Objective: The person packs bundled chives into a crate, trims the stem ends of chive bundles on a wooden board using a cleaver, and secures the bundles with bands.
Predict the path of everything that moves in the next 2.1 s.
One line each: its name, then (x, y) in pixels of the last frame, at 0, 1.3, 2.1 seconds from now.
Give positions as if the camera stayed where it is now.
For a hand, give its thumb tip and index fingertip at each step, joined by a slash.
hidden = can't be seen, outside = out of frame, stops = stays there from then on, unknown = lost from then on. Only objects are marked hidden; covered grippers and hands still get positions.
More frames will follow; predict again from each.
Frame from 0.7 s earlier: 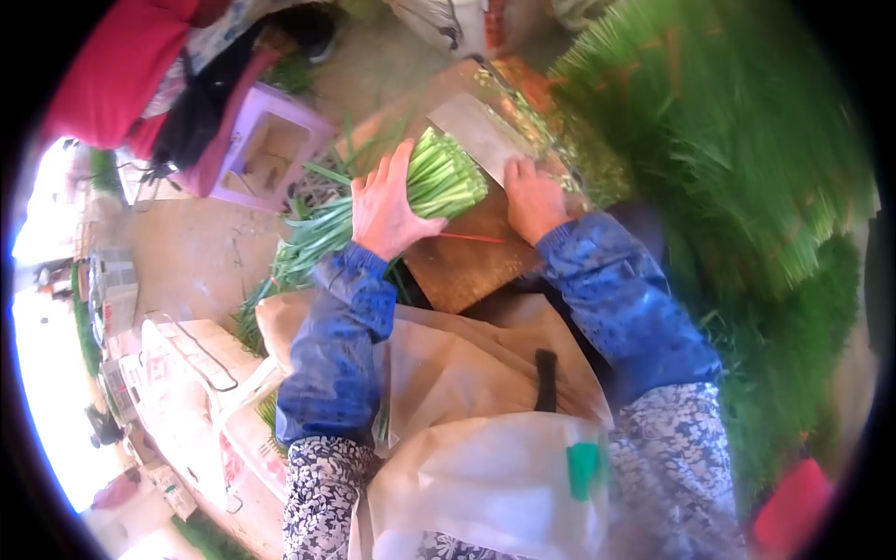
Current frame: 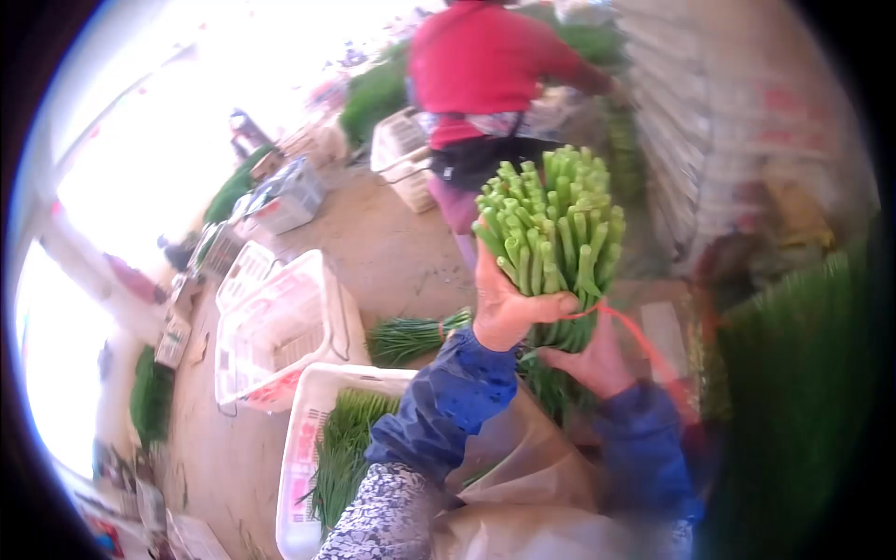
banded chive bundle: (554, 287) (413, 347) (441, 365)
left hand: (575, 303)/(515, 206) (436, 364)/(450, 333) (466, 343)/(466, 322)
right hand: (544, 358)/(584, 274) (734, 380)/(743, 363) (721, 389)/(731, 376)

